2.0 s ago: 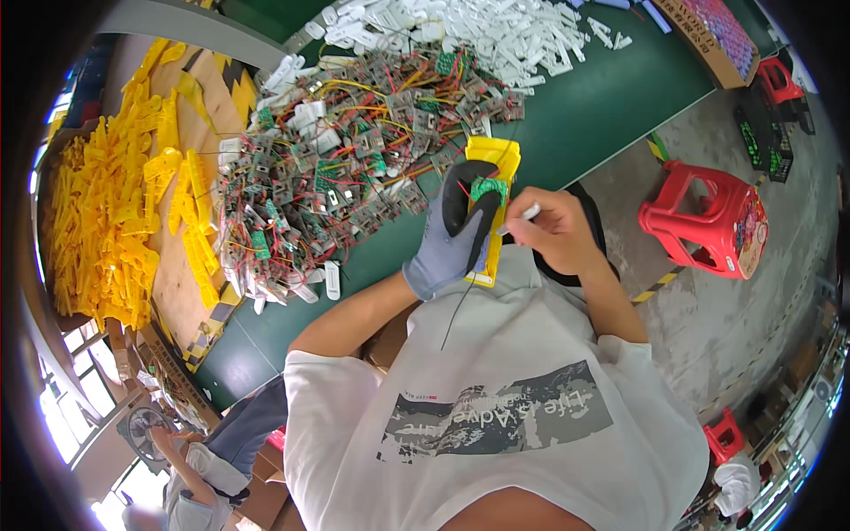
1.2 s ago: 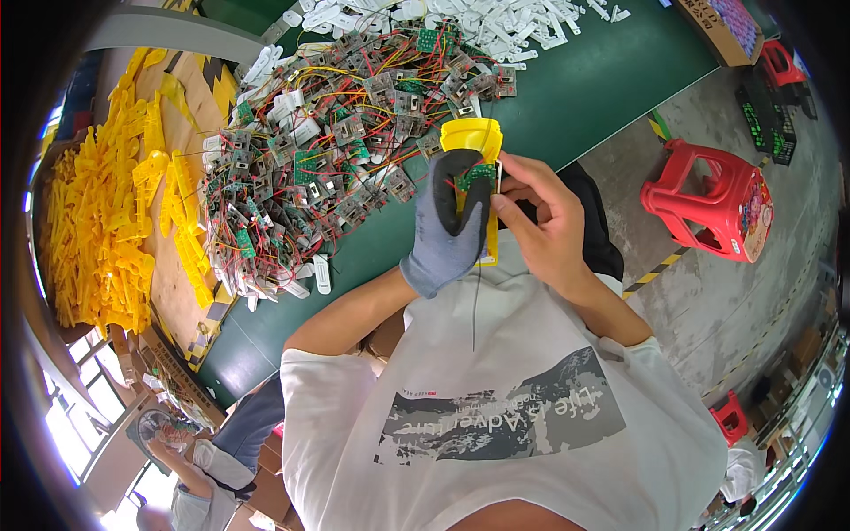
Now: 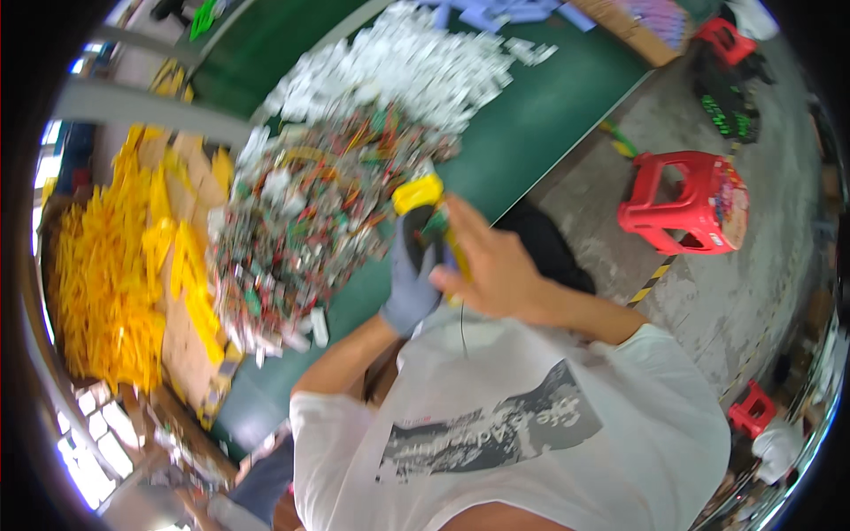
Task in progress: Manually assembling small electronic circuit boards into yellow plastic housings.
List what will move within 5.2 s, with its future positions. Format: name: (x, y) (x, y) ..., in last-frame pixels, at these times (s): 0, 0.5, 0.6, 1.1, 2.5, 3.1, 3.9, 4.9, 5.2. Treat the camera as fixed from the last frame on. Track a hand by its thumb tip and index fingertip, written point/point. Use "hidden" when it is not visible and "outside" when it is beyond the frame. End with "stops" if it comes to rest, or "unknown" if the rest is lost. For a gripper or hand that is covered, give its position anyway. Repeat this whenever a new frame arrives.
yellow plastic housing: (432, 228) (515, 166) (551, 108) outside hidden (240, 31) (240, 31) hidden hidden
yellow plastic housing: hidden hidden hidden hidden (177, 157) (457, 219) (422, 239) (412, 255) (397, 274)
left hand: (431, 243)/(426, 215) (451, 250)/(431, 197) (456, 252)/(444, 203) (484, 268)/(481, 239) (504, 243)/(492, 198) (486, 273)/(447, 212) (455, 249)/(425, 225) (432, 260)/(420, 236) (414, 255)/(421, 233)
right hand: (439, 275)/(453, 206) (523, 194)/(523, 125) (555, 132)/(559, 77) (324, 3)/outside (199, 145)/(194, 137) (484, 254)/(472, 209) (336, 60)/(336, 59) (474, 251)/(467, 230) (460, 247)/(454, 230)

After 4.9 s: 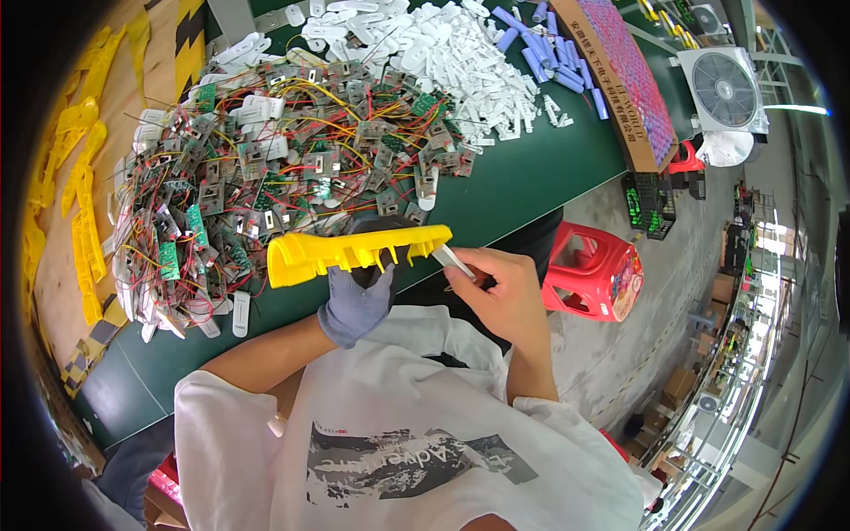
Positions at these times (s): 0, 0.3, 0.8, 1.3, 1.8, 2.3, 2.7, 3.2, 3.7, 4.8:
yellow plastic housing: (359, 250) (364, 272) (376, 247) (362, 221) (354, 223) (414, 234) (408, 241) (407, 237) (420, 242) (412, 243)
green circuit board with wires and white tab: (467, 272) (455, 270) (456, 267) (492, 319) (536, 293) (469, 260) (442, 252) (470, 262) (425, 229) (418, 221)
left hand: (383, 263)/(371, 232) (397, 259)/(406, 237) (425, 268)/(428, 230) (404, 263)/(375, 219) (387, 251)/(360, 214) (443, 292)/(426, 226) (437, 258)/(424, 242) (434, 269)/(427, 216) (420, 257)/(429, 214) (397, 230)/(409, 209)
right hand: (452, 273)/(451, 250) (441, 265)/(440, 246) (441, 276)/(447, 234) (493, 330)/(487, 286) (542, 298)/(539, 269) (479, 237)/(477, 256) (450, 240)/(449, 250) (481, 268)/(477, 249) (441, 233)/(440, 214) (432, 222)/(433, 244)

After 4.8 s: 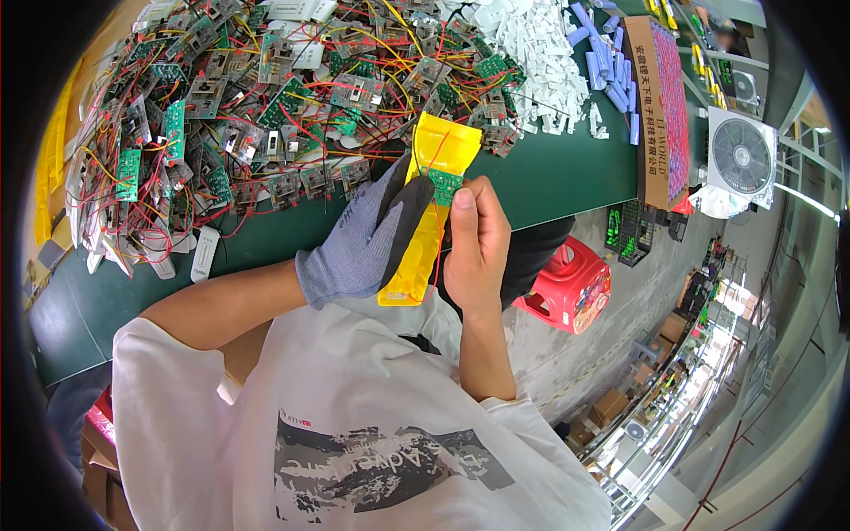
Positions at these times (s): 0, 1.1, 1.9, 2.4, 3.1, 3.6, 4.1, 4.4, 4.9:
yellow plastic housing: (426, 210) (415, 212) (407, 216) (411, 217) (381, 194) (409, 191) (410, 208) (410, 214) (410, 222)
green circuit board with wires and white tab: (442, 187) (427, 192) (413, 202) (417, 203) (378, 167) (384, 176) hidden hidden hidden
left hand: (417, 191)/(431, 171) (414, 188)/(426, 181) (415, 206)/(419, 190) (418, 206)/(425, 194) (375, 173)/(387, 173) (367, 258)/(336, 233) (387, 234)/(407, 211) (392, 229)/(398, 212) (381, 233)/(390, 213)
right hand: (460, 194)/(451, 218) (449, 204)/(442, 214) (439, 212)/(429, 227) (440, 216)/(434, 227) (433, 221)/(436, 200) (431, 234)/(459, 195) (423, 241)/(438, 198) (421, 245)/(435, 202) (439, 251)/(447, 213)

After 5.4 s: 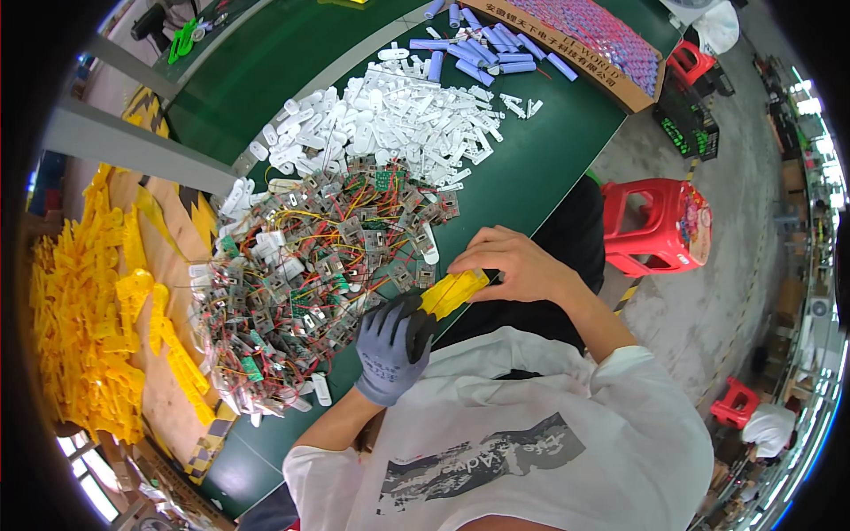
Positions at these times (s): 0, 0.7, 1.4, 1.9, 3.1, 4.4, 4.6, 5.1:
small white plastic clip: hidden hidden (500, 158) (498, 283) (483, 283) (483, 279) (479, 272) hidden
purple cylindrical battery: hidden hidden hidden hidden hidden (515, 209) (479, 297) (454, 308)
right hand: (477, 302)/(457, 274) (466, 208)/(473, 203) (509, 153)/(513, 153) (502, 269)/(505, 262) (487, 259)/(479, 245) (517, 215)/(522, 164) (480, 297)/(469, 260) (460, 317)/(433, 291)

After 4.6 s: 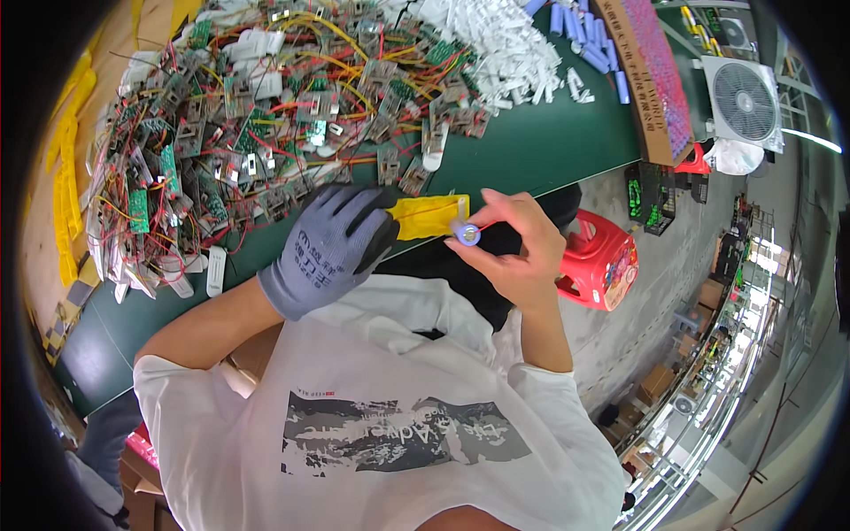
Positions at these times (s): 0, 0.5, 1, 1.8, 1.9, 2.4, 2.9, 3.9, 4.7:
yellow plastic housing: (409, 218) (398, 231) (392, 236) (387, 238) (397, 231) (412, 196) (417, 209) stops
green circuit board with wires and white tab: hidden hidden hidden hidden (394, 224) (427, 174) (428, 185) (430, 205) (433, 205)
purple cylindrical battery: (466, 234) (423, 233) (420, 234) (423, 244) (448, 245) (430, 247) hidden hidden hidden
white plastic switch cover: hidden hidden hidden hidden hidden hidden hidden (468, 236) (456, 211)
left hand: (375, 238)/(382, 214) (366, 248)/(376, 224) (364, 258)/(377, 226) (371, 255)/(378, 220) (353, 258)/(346, 227) (440, 204)/(411, 143) (435, 208)/(445, 187) stops
right hand: (458, 234)/(487, 189) (418, 248)/(417, 203) (420, 249)/(424, 208) (432, 255)/(435, 246) (438, 262)/(454, 250) (444, 277)/(458, 252) outside (455, 237)/(456, 228) (442, 232)/(465, 190)

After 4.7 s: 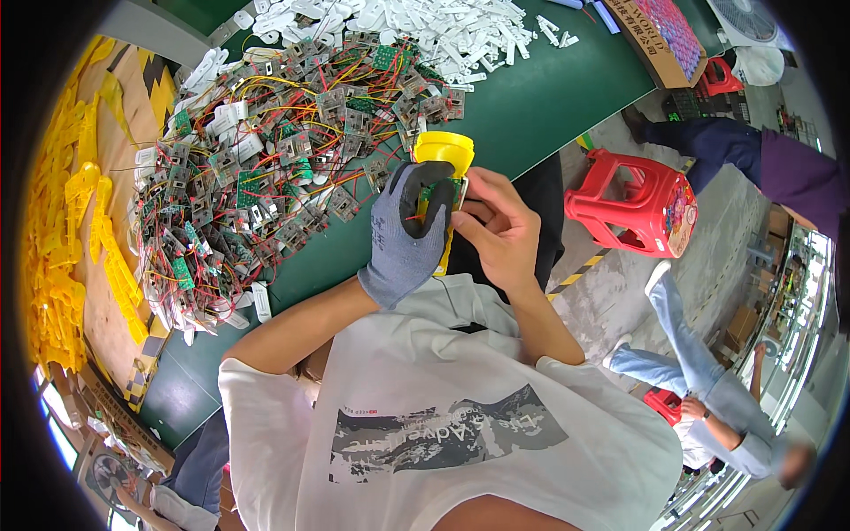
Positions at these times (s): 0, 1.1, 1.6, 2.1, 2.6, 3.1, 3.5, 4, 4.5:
yellow plastic housing: (441, 199) (409, 194) outside outside outside stops
yellow plastic housing: (124, 303) (124, 303) (124, 303) (124, 303) (124, 303) (129, 277) (109, 286) (416, 273) (327, 257)
left hand: (442, 199)/(441, 174) (415, 196)/(414, 171) outside outside unknown
right hand: (454, 217)/(464, 171) (440, 211)/(436, 177) (539, 212)/(535, 206) (557, 185)/(554, 183) (560, 169)/(555, 166) (524, 144)/(517, 142) (571, 180)/(564, 179) (443, 273)/(433, 255) (449, 173)/(450, 164)

